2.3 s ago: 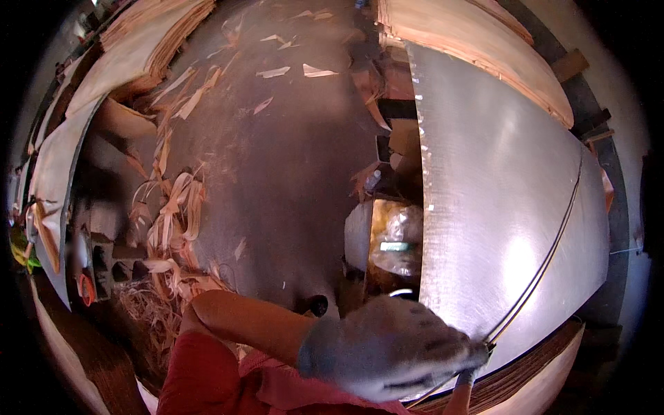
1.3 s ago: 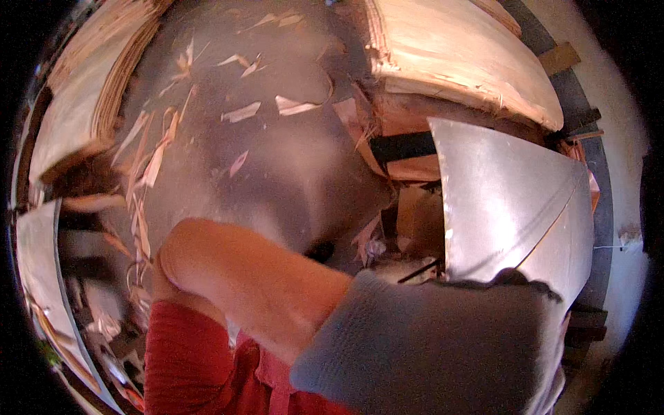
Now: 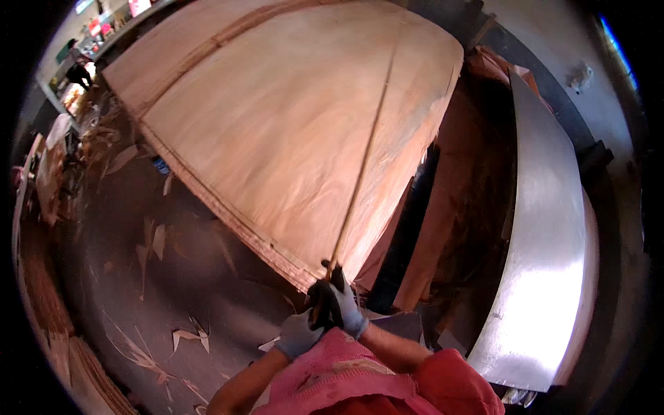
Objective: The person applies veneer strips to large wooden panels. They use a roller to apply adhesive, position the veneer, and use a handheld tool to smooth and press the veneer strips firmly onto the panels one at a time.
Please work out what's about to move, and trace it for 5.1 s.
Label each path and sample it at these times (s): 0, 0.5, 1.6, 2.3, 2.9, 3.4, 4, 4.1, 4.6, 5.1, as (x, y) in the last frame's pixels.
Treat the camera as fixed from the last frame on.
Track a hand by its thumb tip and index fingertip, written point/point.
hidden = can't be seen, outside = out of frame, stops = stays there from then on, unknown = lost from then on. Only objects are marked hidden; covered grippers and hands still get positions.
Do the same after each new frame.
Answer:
long thin wooden stick: (361, 174) (312, 108) (321, 84) (274, 99) (209, 167) (193, 180) (193, 180) (193, 180) (197, 178) hidden
large pale wood veneer sheet: (316, 130) (316, 130) (260, 109) (273, 92) (305, 119) (292, 145) (287, 151) (287, 154) (279, 109) (277, 102)
left hand: (323, 325)/(314, 317) (203, 248)/(197, 231) (164, 121)/(157, 114) (179, 97)/(178, 98) (249, 155)/(253, 154) (194, 116)/(201, 112) (212, 151)/(221, 149) (218, 151)/(225, 153) (182, 99)/(185, 99) (166, 110)/(167, 111)
right hand: (326, 270)/(325, 256) (295, 194)/(305, 188) (280, 206)/(292, 206) (208, 209)/(217, 206) (192, 186)/(210, 171) (208, 178)/(223, 168) (237, 174)/(243, 178) (230, 172)/(236, 173) (189, 205)/(203, 192) (193, 177)/(211, 164)

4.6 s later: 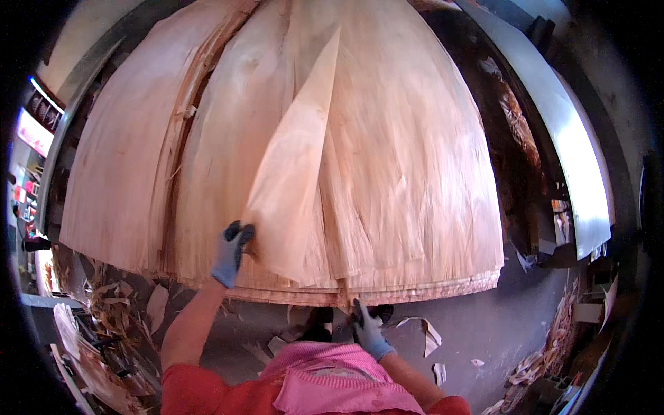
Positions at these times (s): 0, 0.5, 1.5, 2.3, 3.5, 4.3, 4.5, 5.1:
large pale wood veneer sheet: (358, 161) (336, 152) (362, 148) (487, 178) (573, 175) (583, 182) (583, 184) (588, 178)
left hand: (251, 230)/(253, 226) (202, 245)/(202, 245) (223, 306)/(224, 307) (387, 283)/(408, 297) (551, 240)/(544, 236) (557, 240)/(547, 235) (550, 251)/(541, 246) (554, 245)/(547, 241)
right hand: (357, 320)/(361, 298) (342, 296)/(355, 271) (418, 264)/(428, 246) (533, 279)/(536, 267) (597, 248)/(600, 242) (601, 243)/(605, 237) (598, 244)/(601, 237) (598, 239)/(600, 233)

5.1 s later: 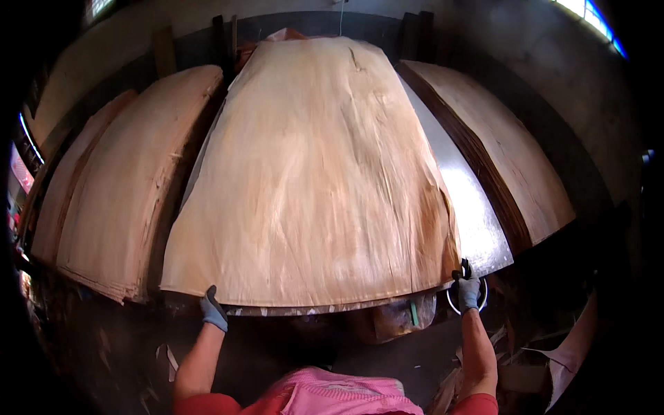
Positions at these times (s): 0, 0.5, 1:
long thin wooden stick: hidden (491, 274) (468, 178)
large pale wood veneer sheet: (316, 171) (332, 171) (341, 175)
left hand: (214, 283)/(216, 278) (196, 282)/(202, 279) (199, 281)/(204, 280)
right hand: (453, 275)/(461, 261) (487, 291)/(494, 280) (483, 272)/(485, 265)

